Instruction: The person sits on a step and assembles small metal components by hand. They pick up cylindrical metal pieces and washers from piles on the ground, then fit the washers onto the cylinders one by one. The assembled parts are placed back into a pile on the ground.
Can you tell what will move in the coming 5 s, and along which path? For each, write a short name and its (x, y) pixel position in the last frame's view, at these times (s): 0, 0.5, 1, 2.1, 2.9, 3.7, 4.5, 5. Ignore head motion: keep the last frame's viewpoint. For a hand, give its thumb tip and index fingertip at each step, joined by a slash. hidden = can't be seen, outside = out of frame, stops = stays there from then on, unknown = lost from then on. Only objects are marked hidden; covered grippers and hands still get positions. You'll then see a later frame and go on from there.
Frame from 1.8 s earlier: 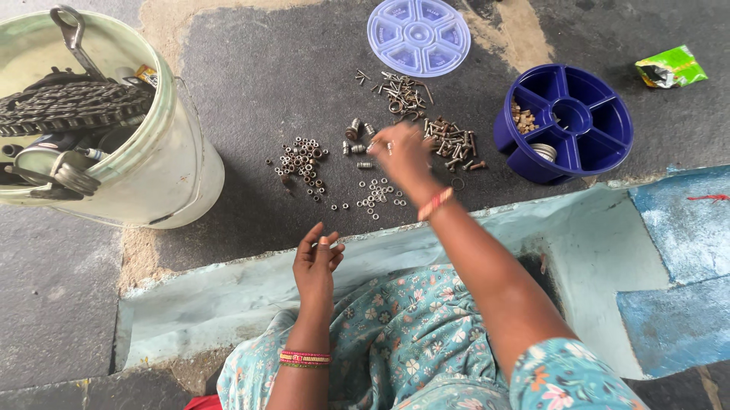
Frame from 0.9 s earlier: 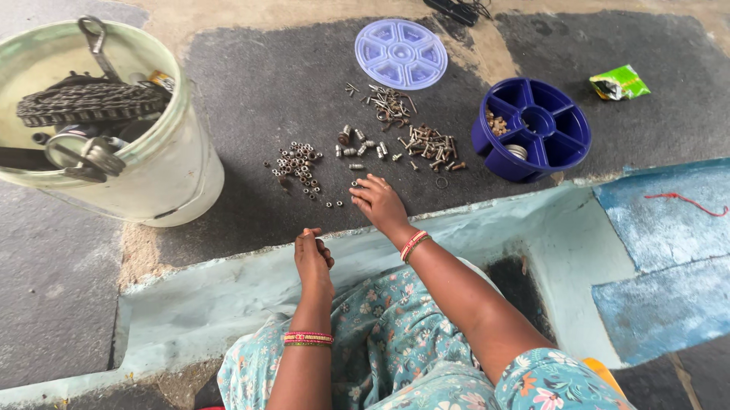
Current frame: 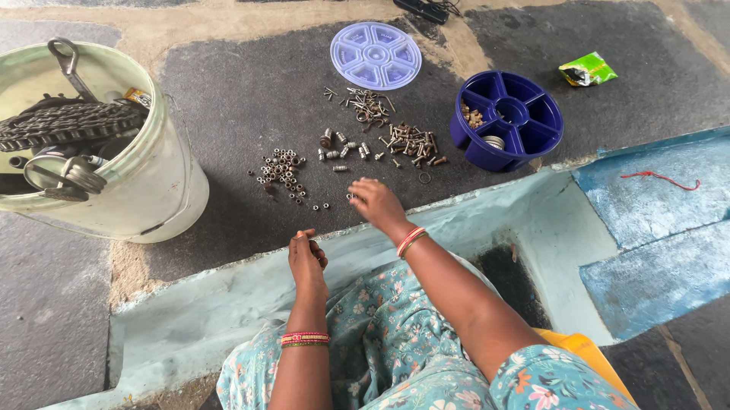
stack of silver washers: (357, 193) (357, 193) (357, 193) (356, 194) (358, 202) (320, 233) stops
left hand: (300, 232)/(313, 233) (315, 242)/(321, 230) (326, 244)/(324, 231) (329, 245)/(325, 232) (334, 242)/(327, 231) (311, 236)/(306, 225) stops
right hand: (351, 199)/(350, 184) (369, 204)/(368, 184) (354, 206)/(351, 176) (359, 198)/(351, 191) (359, 193)/(357, 185) (327, 233)/(309, 228) stops

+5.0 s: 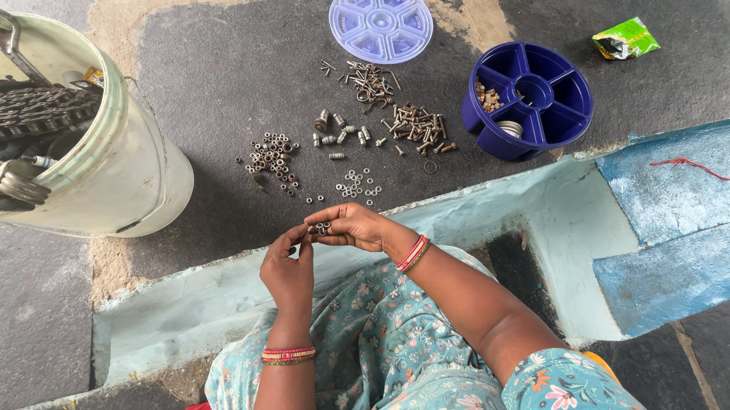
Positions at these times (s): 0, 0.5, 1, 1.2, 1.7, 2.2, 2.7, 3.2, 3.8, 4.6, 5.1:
right hand: (329, 230)/(309, 223) (332, 228)/(312, 222) (328, 231)/(312, 225) (326, 230)/(313, 224) (327, 227)/(317, 221) (326, 224)/(316, 219) (323, 227)/(316, 223) (326, 225)/(320, 221) (324, 226)/(320, 223) (331, 219)/(315, 203) (327, 221)/(315, 210)

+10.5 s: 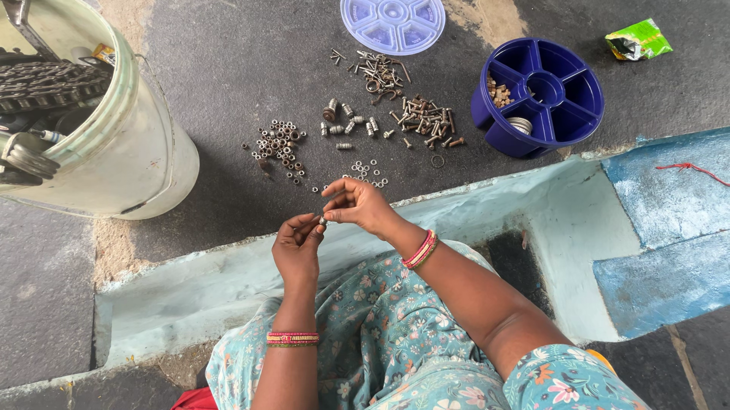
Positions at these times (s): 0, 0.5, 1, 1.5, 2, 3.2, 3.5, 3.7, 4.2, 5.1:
small silver washer: (384, 181) (384, 181) (382, 181) (378, 179) (353, 193) hidden hidden hidden hidden hidden
right hand: (327, 214)/(325, 195) (335, 199)/(332, 186) (383, 183)/(385, 179) (378, 186)/(379, 175) (354, 195)/(355, 193) (373, 175)/(377, 170) (377, 179)/(381, 177) (378, 180)/(381, 176) (370, 188)/(374, 181) (373, 201)/(376, 192)

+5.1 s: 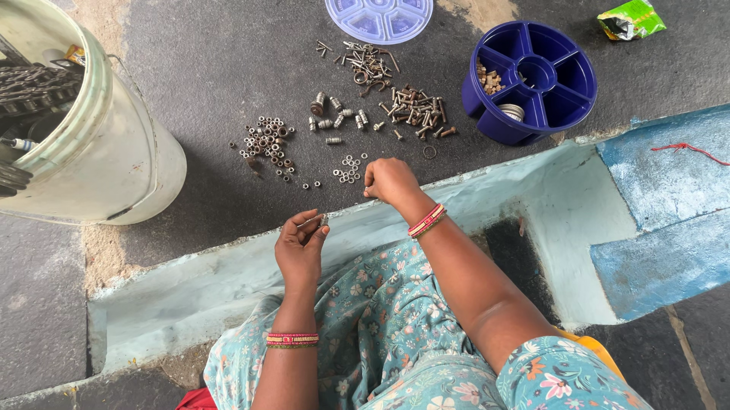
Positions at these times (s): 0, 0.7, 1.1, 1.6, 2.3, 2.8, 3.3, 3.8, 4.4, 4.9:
small silver washer: (366, 191) (325, 215) (321, 217) hidden hidden hidden hidden hidden hidden hidden
small silver washer: (317, 183) (317, 183) (317, 183) (317, 183) (317, 203) (320, 217) hidden hidden hidden hidden
left hand: (327, 227)/(315, 214) (325, 229)/(317, 216) (323, 229)/(316, 217) (319, 228)/(302, 211) (321, 229)/(300, 211) (320, 231)/(304, 212) stops
right hand: (366, 194)/(369, 186) (330, 217)/(326, 212) (327, 219)/(323, 215) (322, 220)/(314, 214) (325, 207)/(321, 199) (323, 225)/(324, 215) (328, 225)/(320, 217) (322, 226)/(328, 212) (320, 216)/(330, 210) (324, 215)/(326, 208)

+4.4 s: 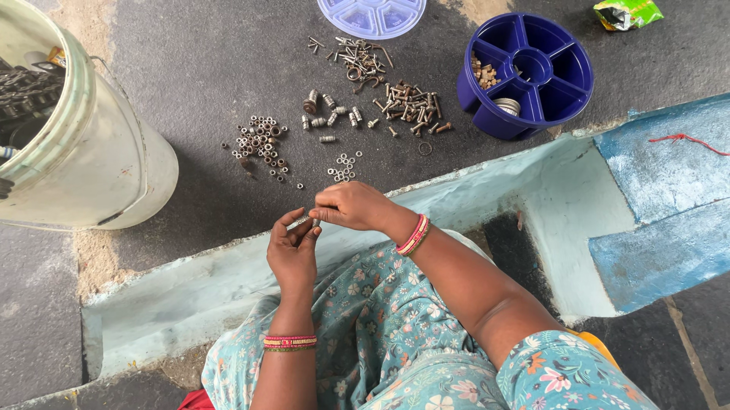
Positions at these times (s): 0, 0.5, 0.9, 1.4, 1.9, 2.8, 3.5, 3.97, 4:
stack of silver washers: (316, 222) (316, 221) (317, 219) (317, 216) (313, 216) (278, 147) stops
left hand: (314, 229)/(302, 211) (316, 228)/(302, 212) (315, 227)/(301, 214) (313, 225)/(300, 217) (309, 223)/(299, 219) (307, 220)/(297, 212) (295, 220)/(289, 212) (285, 219)/(287, 210) (281, 219)/(284, 210)
right hand: (313, 216)/(324, 209) (317, 216)/(319, 208) (321, 214)/(323, 208) (321, 208)/(325, 207) (317, 213)/(325, 210) (342, 146)/(338, 154) (413, 132)/(414, 124) (358, 150)/(356, 146) (343, 163)/(341, 158)

